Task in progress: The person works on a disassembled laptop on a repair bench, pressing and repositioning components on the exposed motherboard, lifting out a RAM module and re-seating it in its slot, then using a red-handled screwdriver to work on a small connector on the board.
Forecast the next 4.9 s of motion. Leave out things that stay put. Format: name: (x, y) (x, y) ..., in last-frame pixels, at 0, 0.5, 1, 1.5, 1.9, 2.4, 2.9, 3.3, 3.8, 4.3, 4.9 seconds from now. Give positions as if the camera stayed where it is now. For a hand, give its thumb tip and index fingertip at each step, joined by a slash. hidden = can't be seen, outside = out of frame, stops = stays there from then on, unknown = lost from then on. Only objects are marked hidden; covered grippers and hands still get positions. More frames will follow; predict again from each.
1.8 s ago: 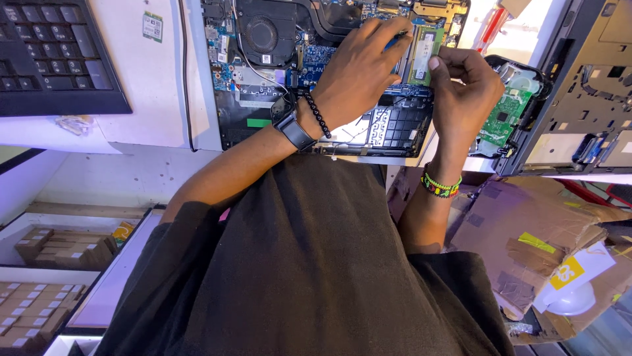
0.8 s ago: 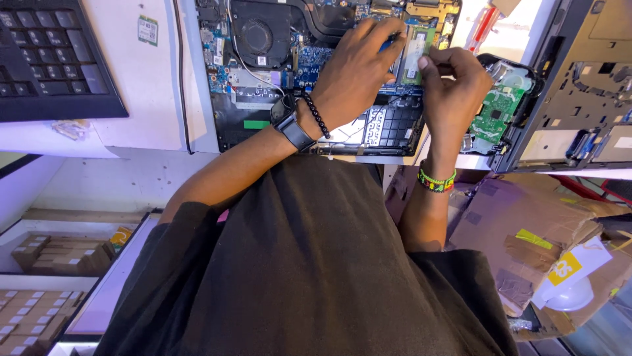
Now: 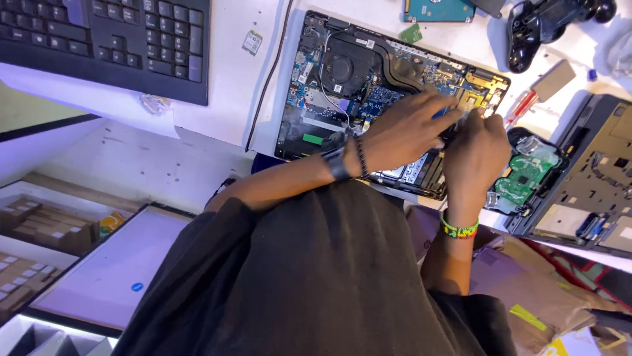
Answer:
small wireless card with white label: (252, 43) (242, 40) (256, 45) (391, 171) (388, 187) (384, 177) (391, 176) (385, 167) (377, 140) (371, 139) (383, 137)
left hand: (443, 141)/(461, 110) (256, 54)/(258, 26) (264, 49)/(271, 22) (406, 189)/(431, 178) (387, 201)/(407, 188) (381, 187)/(397, 175) (383, 188)/(401, 182) (371, 183)/(385, 183) (371, 154)/(373, 121) (369, 148)/(371, 128) (382, 142)/(378, 138)
right hand: (468, 122)/(478, 109) (487, 127)/(489, 119) (495, 147)/(495, 141) (406, 192)/(403, 185) (394, 187)/(397, 179) (386, 187)/(398, 167) (386, 183)/(401, 165) (387, 170)/(394, 160) (385, 141)/(393, 135) (385, 136)/(386, 128) (382, 126)/(380, 106)

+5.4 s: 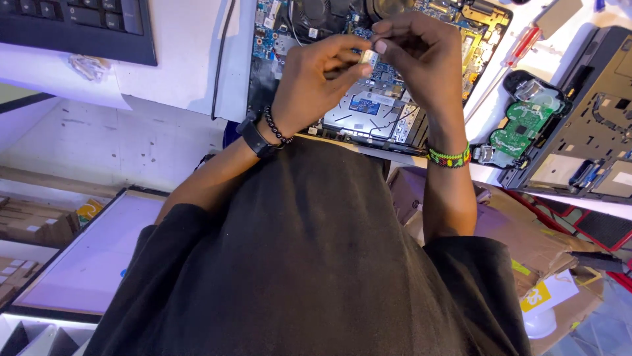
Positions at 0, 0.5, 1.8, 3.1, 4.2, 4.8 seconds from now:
small wireless card with white label: (368, 58) (353, 63) (364, 59) (370, 57) (361, 58) (363, 57)
left hand: (369, 69)/(368, 44) (358, 71)/(356, 50) (358, 65)/(362, 52) (372, 54)/(368, 42) (347, 51)/(361, 44) (358, 49)/(359, 44)
right hand: (373, 43)/(376, 30) (404, 44)/(408, 32) (409, 74)/(413, 67) (404, 74)/(408, 68) stops

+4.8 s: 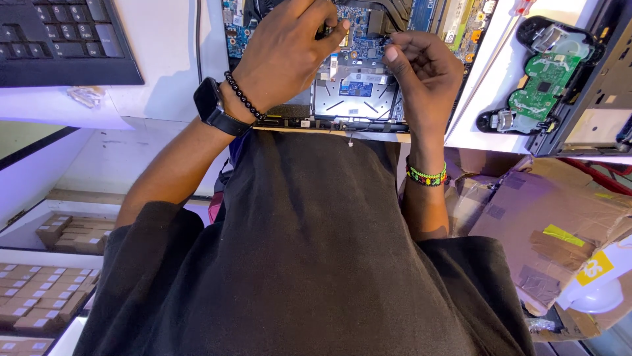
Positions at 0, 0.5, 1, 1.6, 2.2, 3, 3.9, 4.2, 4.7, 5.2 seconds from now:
red-handled screwdriver: (495, 51) (495, 51) (495, 51) (495, 51) (495, 51) (495, 51) (495, 51) (557, 16) (594, 94) (544, 55)
left hand: (337, 31)/(337, 25) (333, 36)/(344, 23) (341, 43)/(345, 26) (343, 44)/(344, 29) (333, 45)/(332, 35) (333, 35)/(332, 35) (348, 44)/(350, 35) (329, 67)/(340, 62) (172, 24)/(168, 8) outside
right hand: (389, 49)/(394, 39) (389, 47)/(392, 38) (382, 43)/(387, 35) (379, 41)/(384, 32) (383, 46)/(387, 34) (381, 43)/(388, 30) (485, 66)/(495, 59) (506, 78)/(513, 70) (585, 86)/(623, 90) (553, 74)/(577, 75)

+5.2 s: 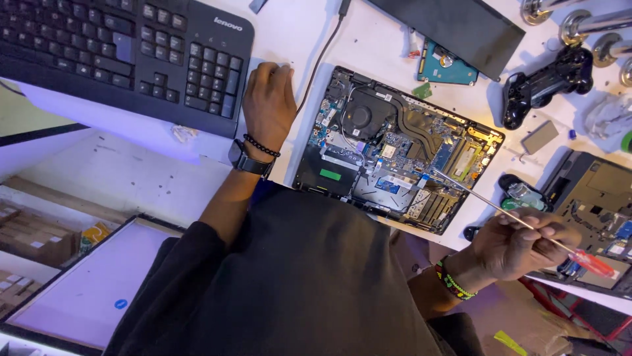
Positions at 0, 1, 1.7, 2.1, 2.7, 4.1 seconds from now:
red-handled screwdriver: (533, 228) (508, 262) (501, 279) (500, 278) (513, 253) (468, 202)
tiny screw: hidden (371, 190) (374, 208) (377, 209) (386, 194) (380, 167)
left hand: (289, 72)/(288, 70) (366, 192)/(369, 186) (362, 198)/(372, 204) (369, 201)/(374, 202) (384, 216)/(387, 183) (381, 183)/(392, 167)
right hand: (532, 233)/(543, 236) (477, 242)/(497, 251) (477, 258)/(492, 268) (477, 259)/(491, 269) (493, 239)/(503, 243) (447, 183)/(452, 186)

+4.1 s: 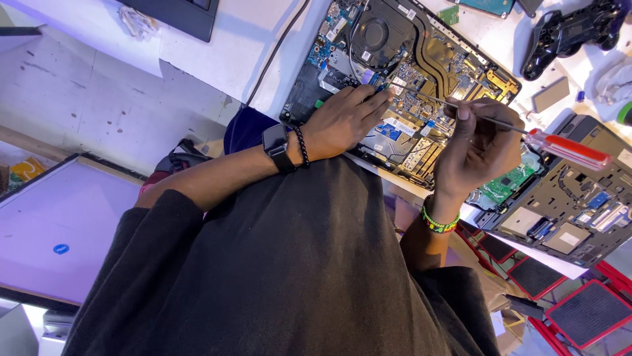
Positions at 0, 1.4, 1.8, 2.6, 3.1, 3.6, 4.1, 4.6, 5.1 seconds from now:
red-handled screwdriver: (504, 125) (475, 116) (470, 112) (467, 107) (486, 120) (455, 132) (493, 93) (532, 53) (571, 13)
left hand: (375, 121)/(390, 103) (382, 120)/(394, 100) (397, 107)/(400, 92) (393, 84)/(421, 99) (465, 150)/(503, 104) (464, 127)/(488, 121) (481, 107)/(439, 120) (386, 103)/(385, 92) (394, 109)/(399, 83)
right hand: (473, 107)/(476, 112) (431, 96)/(442, 102) (416, 82)/(433, 97) (542, 122)/(512, 109) (446, 103)/(533, 141) (441, 137)/(498, 151) (493, 117)/(498, 103) unknown

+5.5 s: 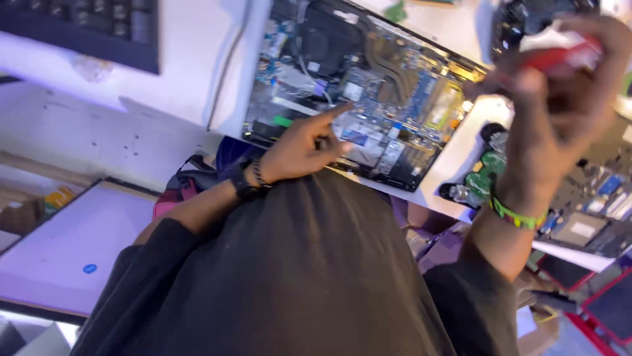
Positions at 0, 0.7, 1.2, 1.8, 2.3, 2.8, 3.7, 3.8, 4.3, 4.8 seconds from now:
red-handled screwdriver: (528, 64) (487, 174) (481, 171) (452, 201) (464, 188) (464, 183) (458, 179) (451, 182) (421, 175) (411, 156)
left hand: (349, 149)/(353, 102) (341, 157)/(352, 117) (336, 119)/(355, 87) (332, 107)/(343, 85) (334, 98)/(343, 85) (329, 97)/(334, 84) (339, 106)/(342, 90) (343, 108)/(345, 91) (350, 112)/(357, 96) (346, 99)/(355, 95)
right hand: (525, 68)/(573, 30) (546, 180)/(548, 179) (540, 171)/(571, 147) (539, 185)/(553, 161) (543, 167)/(555, 144) (542, 159)/(555, 135) (534, 152)/(544, 128) (530, 152)/(538, 130) (431, 116)/(435, 96) (416, 113)/(427, 93)

